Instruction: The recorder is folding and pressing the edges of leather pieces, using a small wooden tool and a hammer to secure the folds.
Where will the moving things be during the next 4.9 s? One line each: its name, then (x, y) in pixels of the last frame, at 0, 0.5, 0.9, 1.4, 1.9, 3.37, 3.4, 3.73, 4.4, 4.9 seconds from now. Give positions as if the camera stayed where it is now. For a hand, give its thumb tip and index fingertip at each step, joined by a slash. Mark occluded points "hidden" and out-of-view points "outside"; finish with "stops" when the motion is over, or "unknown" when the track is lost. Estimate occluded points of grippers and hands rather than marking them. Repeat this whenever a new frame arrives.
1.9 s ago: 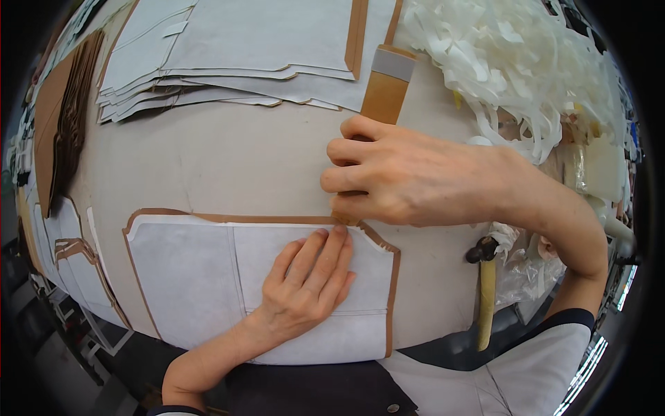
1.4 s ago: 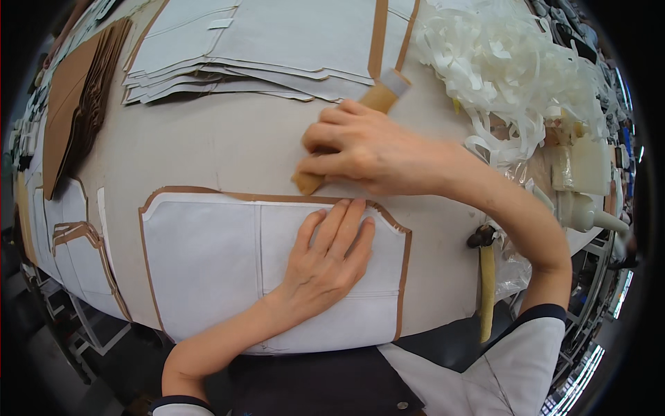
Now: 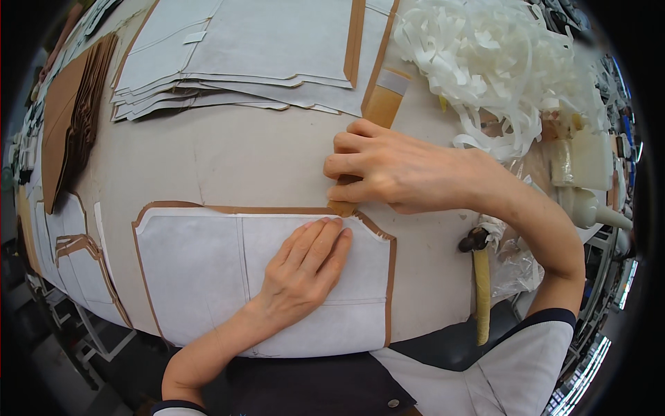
flat wooden folding tool with grey tape: (368, 141) (393, 137) (423, 174) stops
brown leather panel with white backing: (260, 283) (261, 283) (260, 286) (255, 292) (233, 289) (203, 291) (202, 290) (204, 289) (200, 285) (201, 283)
left hand: (329, 257)/(343, 232) (327, 256)/(342, 232) (330, 252)/(339, 233) (314, 280)/(327, 265) (180, 253)/(175, 242) (164, 247)/(152, 233) (164, 247)/(152, 232) (163, 249)/(153, 234) (159, 248)/(153, 238) (154, 246)/(143, 227)
right hand: (362, 198)/(355, 198) (352, 172)/(334, 155) (387, 179)/(382, 152) (384, 171)/(376, 143) (282, 201)/(271, 165) (166, 217)/(156, 218) (166, 218)/(157, 220) (179, 229)/(165, 227) (173, 214)/(154, 213) (182, 210)/(175, 197)

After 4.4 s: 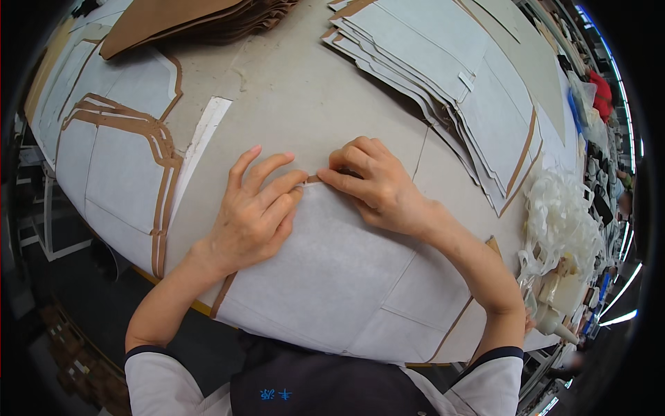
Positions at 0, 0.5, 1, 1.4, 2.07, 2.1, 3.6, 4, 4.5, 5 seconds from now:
brown leather panel with white backing: (343, 276) (348, 274) (353, 282) (361, 287) (375, 290) (376, 290) (386, 288) (384, 293) (368, 297) (379, 303)
left hand: (285, 208)/(293, 196) (288, 204)/(305, 181) (337, 181)/(349, 169) (330, 181)/(354, 177) (362, 220)/(396, 207) (361, 220)/(396, 207) (372, 245)/(410, 230) (376, 246)/(407, 235) (376, 239)/(407, 227) (438, 274)/(462, 265)
right hand: (338, 188)/(321, 174) (358, 195)/(361, 178) (356, 192)/(356, 178) (375, 215)/(372, 187) (405, 243)/(411, 222) (405, 244)/(412, 223) (416, 259)/(427, 237) (415, 260)/(425, 237) (484, 304)/(499, 294) (480, 305)/(500, 291)

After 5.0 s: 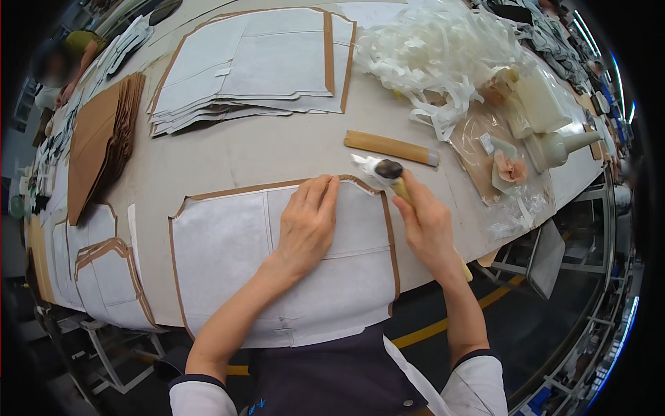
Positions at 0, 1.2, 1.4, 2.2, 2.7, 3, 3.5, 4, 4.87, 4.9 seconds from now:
hammer with yellow handle: (418, 206) (394, 192) (395, 187) (389, 193) (386, 196) (395, 198) (401, 206) (406, 189) (373, 196) (367, 195)
left hand: (329, 205)/(337, 180) (332, 208)/(344, 183) (330, 209)/(343, 185) (334, 214)/(338, 192) (327, 217)/(337, 198) (330, 210)/(338, 190) (334, 207)/(341, 184) (337, 214)/(344, 187) (294, 240)/(295, 220) (285, 240)/(284, 220)
right hand: (402, 197)/(407, 166) (371, 195)/(372, 152) (368, 194)/(366, 151) (363, 201)/(356, 160) (360, 197)/(353, 158) (365, 199)/(361, 162) (378, 205)/(377, 168) (383, 191)/(385, 149) (360, 198)/(351, 161) (357, 198)/(347, 161)

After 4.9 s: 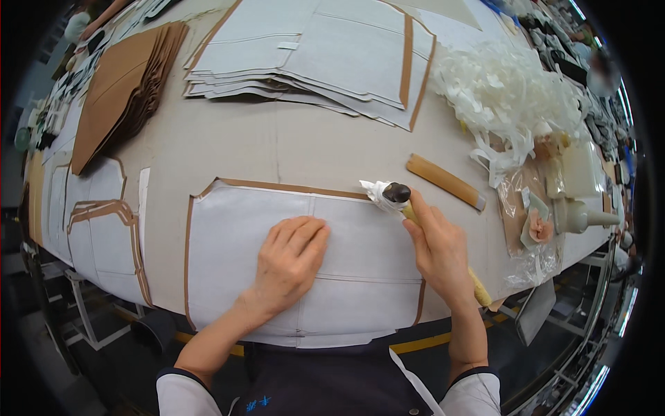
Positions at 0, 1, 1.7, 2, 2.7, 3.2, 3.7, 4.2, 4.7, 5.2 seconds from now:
flat wooden folding tool with grey tape: (447, 181) (447, 181) (447, 181) (447, 181) (388, 153) (278, 138) (257, 130) (236, 125) (220, 124) (200, 134)
hammer with yellow handle: (430, 234) (351, 219) (360, 213) (475, 259) (465, 255) stops
brown leather panel with white backing: (306, 265) (288, 261) (292, 261) (296, 260) (286, 260) (272, 254) (264, 248) (260, 246) (255, 242) (251, 243)
left hand: (319, 248)/(327, 229) (276, 226)/(273, 201) (267, 223)/(264, 199) (293, 222)/(296, 197) (240, 221)/(235, 199) (251, 221)/(238, 192) (252, 222)/(235, 192) (254, 225)/(238, 195) stops
right hand: (406, 224)/(409, 185) (349, 213)/(336, 173) (357, 208)/(345, 168) (473, 243)/(480, 220) (389, 165)/(380, 139) (292, 163)/(263, 169) (282, 158)/(248, 167) (254, 160)/(240, 167) (238, 165)/(232, 168) (229, 171)/(233, 163)

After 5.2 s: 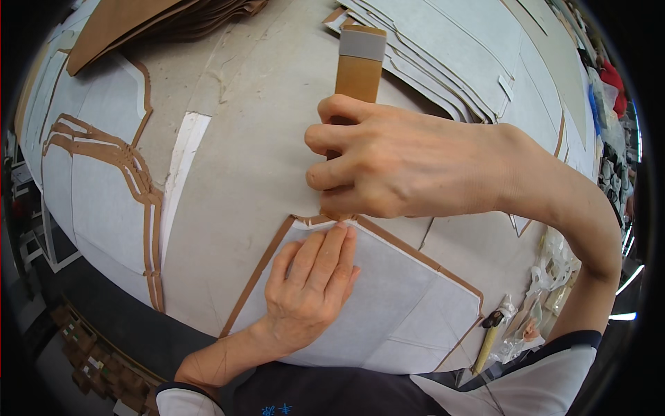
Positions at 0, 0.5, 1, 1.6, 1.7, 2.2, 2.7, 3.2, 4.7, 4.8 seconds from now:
flat wooden folding tool with grey tape: (351, 123) (491, 205) (515, 261) stops
hammer with yellow handle: (488, 340) (488, 340) (489, 334) (441, 314) (434, 304) (411, 291) (414, 300) (470, 347) (484, 361) (487, 366)
brown leather panel with white backing: (353, 300) (360, 306) (367, 309) (364, 310) (362, 310) (363, 314) (360, 313) (367, 303) (375, 323) (375, 323)
left hand: (348, 266)/(346, 233) (338, 256)/(336, 232) (339, 244)/(340, 226) (339, 246)/(344, 224) (337, 245)/(342, 225) (339, 248)/(343, 229) (336, 248)/(340, 229) (326, 248)/(331, 222) (419, 316)/(434, 312) (369, 255)/(388, 232)
right hand: (365, 202)/(377, 195) (474, 215)/(474, 190) (486, 316)/(500, 308) (389, 228)/(415, 187) (381, 221)/(404, 178) (353, 226)/(367, 188) (360, 222)/(373, 187) (440, 294)/(462, 274) (477, 329)/(497, 327) (469, 330)/(489, 326)

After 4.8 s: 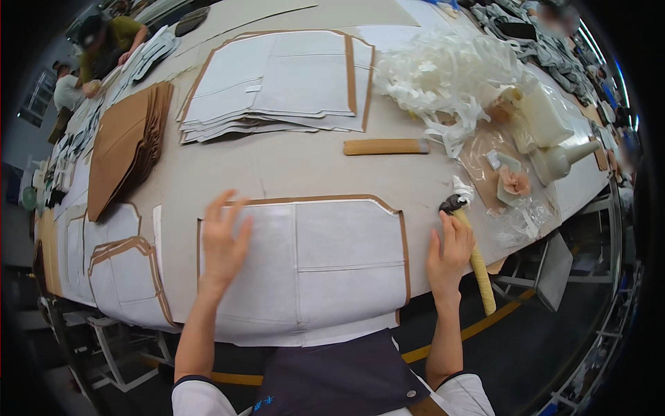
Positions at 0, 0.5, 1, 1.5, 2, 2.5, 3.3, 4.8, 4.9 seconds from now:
hammer with yellow handle: (471, 244) (459, 230) stops
brown leather panel with white backing: (299, 270) (290, 263) (109, 152) (90, 159) (108, 163) (108, 153) stops
brown leather panel with white backing: (270, 76) (270, 76) (270, 76) (270, 76) (270, 76) (274, 72) (264, 71) (311, 266) (311, 265)
left hand: (249, 221)/(242, 201) (210, 242)/(209, 238) (65, 183)/(72, 183) (60, 212)/(60, 206) (91, 218)/(88, 215) (110, 198)/(105, 190) (240, 143)/(231, 121) (282, 191)/(283, 183) (282, 191)/(284, 182)
right hand: (435, 235)/(445, 214) (407, 240)/(407, 231) (271, 52)/(267, 58) (137, 114)/(119, 122) (166, 121)/(151, 121) (258, 105)/(258, 92) (254, 104)/(248, 99) (297, 188)/(295, 181) (299, 187)/(297, 180)

